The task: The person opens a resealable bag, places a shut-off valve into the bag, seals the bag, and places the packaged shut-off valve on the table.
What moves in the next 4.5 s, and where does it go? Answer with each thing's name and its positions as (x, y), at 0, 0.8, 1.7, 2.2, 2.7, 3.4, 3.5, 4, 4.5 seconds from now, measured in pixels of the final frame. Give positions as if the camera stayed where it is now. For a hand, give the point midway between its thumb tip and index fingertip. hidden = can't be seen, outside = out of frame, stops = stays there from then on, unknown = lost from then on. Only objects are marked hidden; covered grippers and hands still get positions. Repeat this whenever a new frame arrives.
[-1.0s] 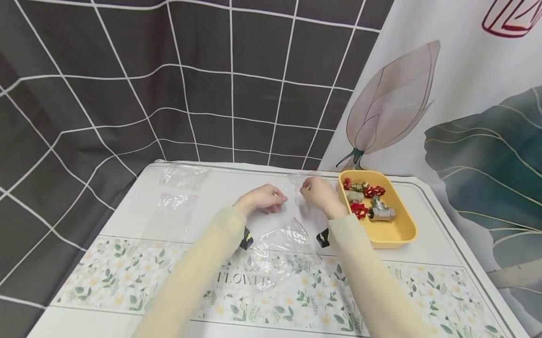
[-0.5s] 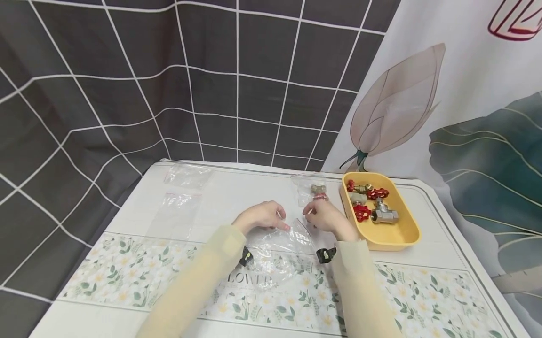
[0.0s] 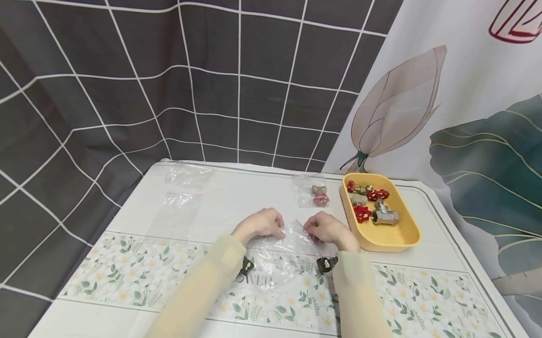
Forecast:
clear resealable bag with red zip line: (279, 251) (275, 240) (269, 214) (271, 221) (274, 216) (275, 221) (275, 220) stops
left hand: (287, 234) (282, 224) (268, 188) (279, 202) (260, 207) (263, 215) (264, 214) (266, 193) (271, 200)
right hand: (310, 233) (308, 231) (290, 203) (289, 201) (296, 201) (305, 199) (304, 199) (301, 199) (298, 198)

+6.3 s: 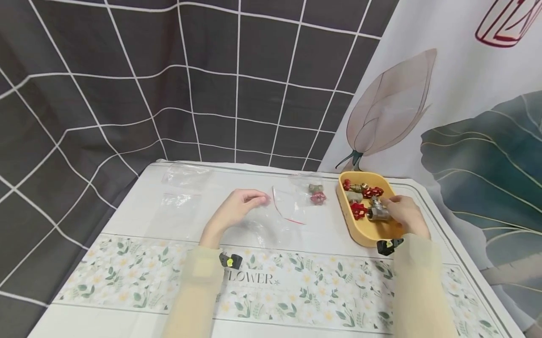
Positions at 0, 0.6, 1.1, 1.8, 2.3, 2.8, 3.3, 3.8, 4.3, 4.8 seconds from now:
silver shut-off valve with red handwheel: hidden (374, 205) (373, 204) (368, 200) (369, 199) (379, 186) (380, 175) (371, 172) (351, 169) (319, 179)

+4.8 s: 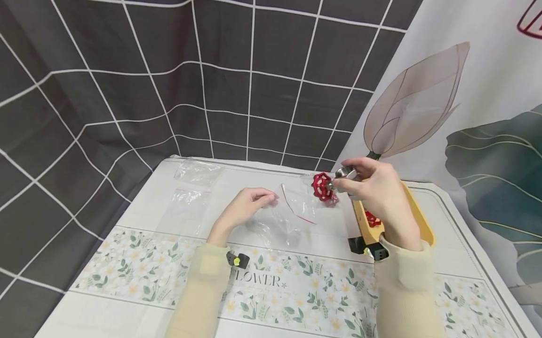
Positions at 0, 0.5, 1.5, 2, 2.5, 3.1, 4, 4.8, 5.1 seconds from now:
clear resealable bag with red zip line: (279, 218) (279, 218) (277, 218) (276, 218) (277, 218) (280, 218) (282, 218) (285, 213) (287, 209)
silver shut-off valve with red handwheel: (332, 183) (309, 193) (305, 198) (311, 199) (308, 203) (298, 200) (291, 202) (285, 222) (284, 216)
left hand: (279, 198) (279, 197) (281, 193) (282, 193) (284, 194) (289, 194) (295, 195) (294, 194) (289, 193)
right hand: (341, 174) (314, 184) (309, 187) (320, 185) (316, 188) (306, 188) (300, 190) (293, 195) (304, 193)

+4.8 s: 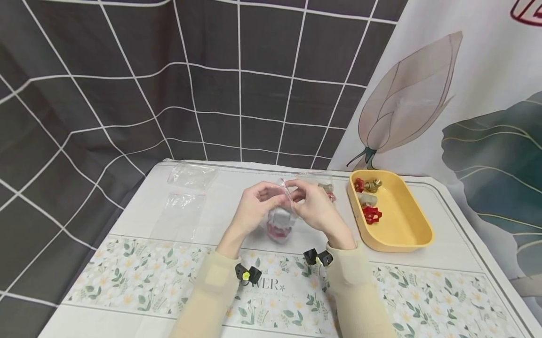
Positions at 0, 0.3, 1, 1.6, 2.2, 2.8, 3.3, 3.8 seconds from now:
clear resealable bag with red zip line: (279, 215) (282, 210) (282, 206) (288, 212) stops
silver shut-off valve with red handwheel: (279, 223) (278, 217) (275, 216) (287, 220) (290, 219) stops
left hand: (288, 195) (283, 194) (277, 191) (276, 194) (269, 189) (272, 189) (274, 190) (276, 190)
right hand: (287, 196) (298, 193) (308, 205) (319, 194) (321, 192) (322, 191) (323, 184) (281, 189)

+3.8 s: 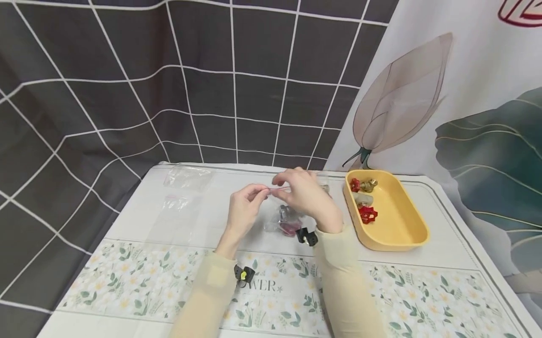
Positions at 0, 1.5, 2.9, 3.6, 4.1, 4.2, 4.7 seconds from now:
right hand: (277, 189) (277, 194) (286, 198) (288, 200) (289, 200) stops

